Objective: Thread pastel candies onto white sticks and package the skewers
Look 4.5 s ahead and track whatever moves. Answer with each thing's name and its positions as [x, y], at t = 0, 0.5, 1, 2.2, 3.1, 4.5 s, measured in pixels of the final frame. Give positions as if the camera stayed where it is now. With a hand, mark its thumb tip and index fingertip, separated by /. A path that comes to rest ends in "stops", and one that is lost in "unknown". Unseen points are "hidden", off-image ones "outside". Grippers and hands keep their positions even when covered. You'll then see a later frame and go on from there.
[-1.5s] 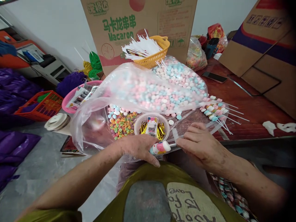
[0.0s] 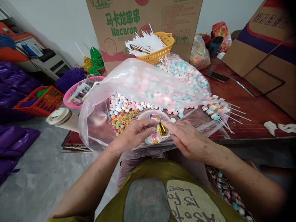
pastel candy skewer in clear wrapper: [155, 139] [155, 141] [152, 139] [157, 145] [159, 141] [146, 143]
left hand: [158, 131]/[161, 129] [153, 137]/[154, 141] [153, 150]/[150, 140] [158, 129]/[163, 130] [158, 131]/[159, 134] [146, 125]/[148, 126]
right hand: [175, 138]/[160, 125] [172, 138]/[155, 129] [175, 136]/[161, 122] [167, 136]/[163, 141] [165, 141]/[161, 144] [151, 141]/[151, 142]

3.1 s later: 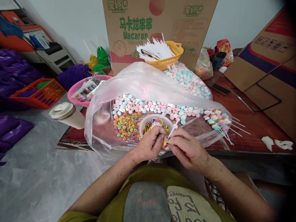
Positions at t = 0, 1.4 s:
pastel candy skewer in clear wrapper: [165, 145] [150, 146]
left hand: [165, 135]/[165, 138] [152, 128]/[153, 129]
right hand: [172, 146]/[168, 148] [154, 144]/[155, 145]

